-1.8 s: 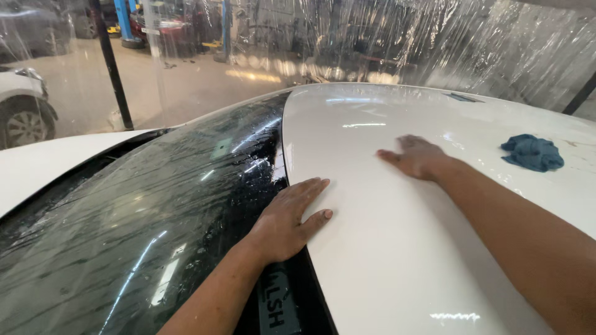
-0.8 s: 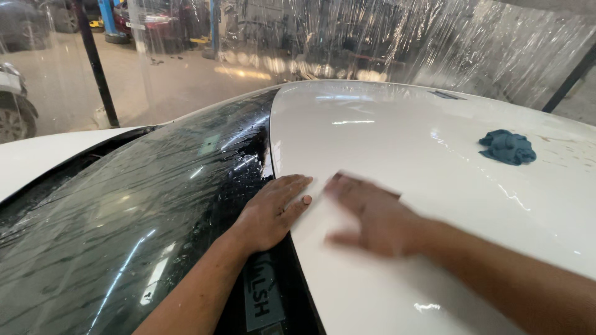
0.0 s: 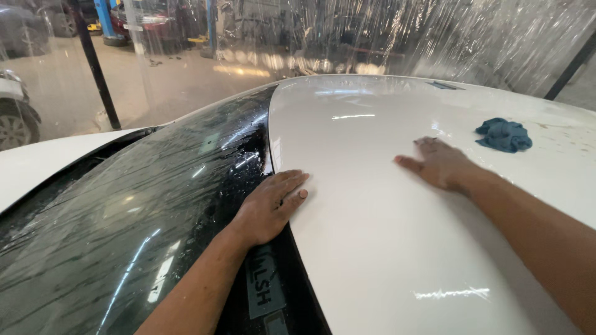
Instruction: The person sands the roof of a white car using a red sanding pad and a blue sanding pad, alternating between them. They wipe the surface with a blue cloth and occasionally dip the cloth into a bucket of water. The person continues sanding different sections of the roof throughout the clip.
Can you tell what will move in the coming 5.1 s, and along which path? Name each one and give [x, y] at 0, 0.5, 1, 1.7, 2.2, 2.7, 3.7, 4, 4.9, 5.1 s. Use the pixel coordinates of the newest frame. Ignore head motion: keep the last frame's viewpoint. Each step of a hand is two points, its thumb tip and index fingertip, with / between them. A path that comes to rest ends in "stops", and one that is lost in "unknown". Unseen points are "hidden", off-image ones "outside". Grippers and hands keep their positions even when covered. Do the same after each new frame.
red sanding pad: [436, 152] [429, 167] [356, 277] [330, 252] [403, 190] [340, 143] [375, 116] [335, 104] [356, 143] [297, 110]
blue cloth: [504, 135] [504, 135] [504, 135] [505, 123] [402, 139] [488, 143] [493, 129] [495, 126] [495, 130] [494, 132]
left hand: [302, 195]/[301, 176] [306, 197]/[304, 177] [372, 280]/[385, 257] [343, 289]/[352, 257] [460, 242]/[429, 187] [379, 168]/[350, 131] [416, 146]/[390, 110] [375, 117]/[351, 97] [363, 187]/[360, 142] [341, 120]/[308, 98]
right hand: [385, 158]/[409, 135] [370, 186]/[386, 150] [438, 147]/[451, 122] [480, 132]/[513, 122] [382, 150]/[392, 148] [470, 154]/[479, 145] [473, 142]/[481, 133] [475, 138]/[483, 128] [474, 144]/[483, 133] [476, 144]/[482, 133]

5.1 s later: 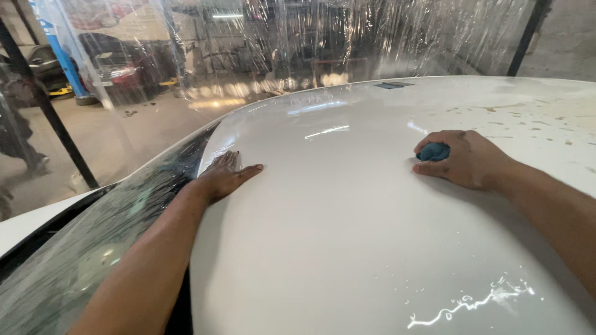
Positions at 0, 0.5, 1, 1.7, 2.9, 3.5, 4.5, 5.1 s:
red sanding pad: [224, 164] hidden hidden [267, 316] [275, 263] [245, 219] [236, 169] [340, 163]
blue cloth: [433, 153] [436, 155] [442, 152] [445, 154] [442, 158] [449, 162] [447, 164] [445, 167]
left hand: [271, 167]/[239, 147] [302, 148]/[273, 137] [259, 150]/[237, 141] outside/[298, 320] outside/[286, 258] [250, 297]/[248, 218] [277, 173]/[248, 153] [375, 196]/[352, 156]
right hand: [416, 170]/[423, 155] [415, 174]/[425, 160] [419, 172]/[429, 157] [426, 174]/[433, 157] [423, 177]/[430, 160] [428, 182]/[435, 164] [425, 179]/[433, 165] [425, 184]/[435, 166]

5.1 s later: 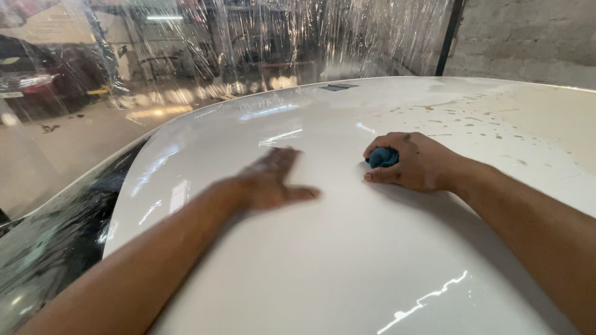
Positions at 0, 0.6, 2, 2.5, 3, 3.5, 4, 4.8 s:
red sanding pad: [277, 162] [392, 239] outside [276, 272] [304, 253] outside outside [132, 269]
blue cloth: [383, 158] [380, 151] [366, 154] [315, 173] [312, 160] [314, 177] [309, 178] [309, 177]
left hand: [315, 196]/[291, 152] outside/[408, 243] outside/[231, 324] outside/[290, 254] outside/[333, 236] outside outside [220, 271]/[159, 227]
right hand: [365, 178]/[373, 158] [365, 171]/[371, 150] [353, 175]/[357, 153] [304, 185]/[302, 175] [291, 179]/[312, 171] [304, 194]/[317, 181] [298, 197]/[311, 182] [299, 196]/[312, 180]

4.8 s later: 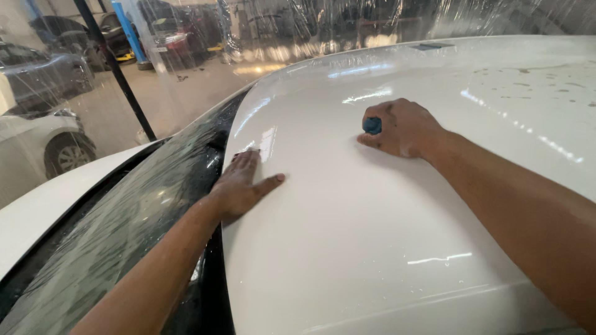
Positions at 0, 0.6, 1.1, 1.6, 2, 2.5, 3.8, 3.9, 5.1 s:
red sanding pad: [242, 164] [336, 207] [348, 221] [386, 229] [355, 188] [235, 177] [259, 157] [288, 166] [293, 168]
blue cloth: [372, 126] [369, 129] [367, 128] [370, 127] [371, 127] [373, 128] [375, 129] [367, 134] [354, 142]
left hand: [292, 176]/[259, 145] [372, 299]/[349, 202] [373, 317]/[365, 216] outside/[410, 238] [382, 270]/[371, 187] [267, 201]/[249, 161] [305, 179]/[279, 146] [337, 211]/[306, 155] [317, 213]/[304, 164]
right hand: [360, 139]/[375, 130] [357, 146]/[370, 131] [354, 145]/[366, 130] [357, 143]/[368, 128] [358, 145]/[370, 129] [358, 142]/[369, 129] [361, 142]/[369, 131] [354, 149]/[360, 136] [342, 162]/[350, 144]

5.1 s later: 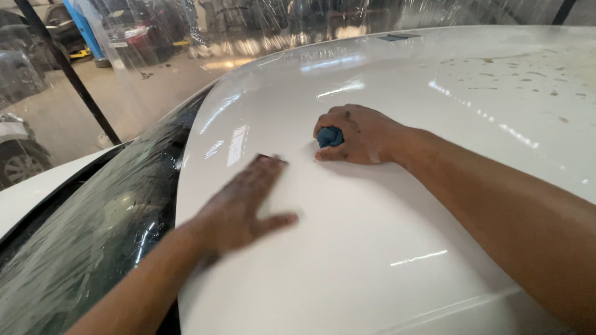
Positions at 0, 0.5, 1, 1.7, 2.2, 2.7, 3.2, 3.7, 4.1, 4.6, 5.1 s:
red sanding pad: [264, 169] [243, 161] [225, 192] [237, 101] [386, 157] [440, 163] [357, 89] [373, 98] [333, 80] [348, 83] [417, 134]
blue cloth: [329, 137] [330, 135] [331, 134] [382, 107] [507, 108] [471, 106] [462, 96] [452, 96] stops
left hand: [293, 218]/[275, 163] [282, 195]/[263, 150] [247, 249]/[239, 190] [281, 113]/[259, 95] [407, 262]/[450, 185] [415, 201]/[423, 135] [378, 121]/[363, 89] [374, 136]/[376, 100] [372, 102]/[345, 79] [389, 108]/[365, 82] [341, 118]/[329, 94]
right hand: [317, 158]/[324, 139] [321, 154]/[329, 137] [324, 154]/[330, 137] [373, 125]/[385, 111] [474, 105]/[498, 102] [446, 109]/[465, 104] [434, 111]/[455, 103] [427, 112]/[451, 99] [426, 113]/[447, 103] [424, 114]/[445, 103] [426, 111]/[440, 103]

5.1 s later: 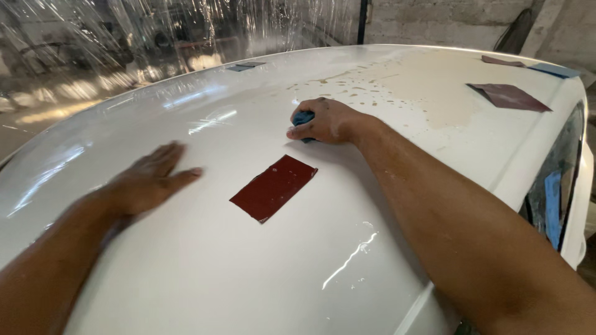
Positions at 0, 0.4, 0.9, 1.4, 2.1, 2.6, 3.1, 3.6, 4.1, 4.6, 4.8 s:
red sanding pad: [274, 188] [274, 188] [274, 188] [274, 188] [274, 188] [274, 188] [292, 162] [308, 131] [289, 127] stops
blue cloth: [304, 122] [298, 123] [289, 122] [282, 128] [306, 127] [338, 119] [370, 111] stops
left hand: [205, 167]/[185, 140] [71, 253]/[87, 222] outside outside/[232, 308] outside/[331, 233] [164, 183]/[131, 162] [162, 132]/[136, 126] [44, 213]/[9, 202] outside outside outside
right hand: [289, 137]/[298, 126] [280, 137]/[289, 122] [273, 137]/[282, 122] [266, 145]/[274, 129] [273, 167]/[278, 132] [310, 129]/[321, 105] [284, 164]/[279, 138] [300, 122]/[317, 109] [272, 100]/[280, 70] [521, 186]/[549, 173] [506, 191]/[522, 181]

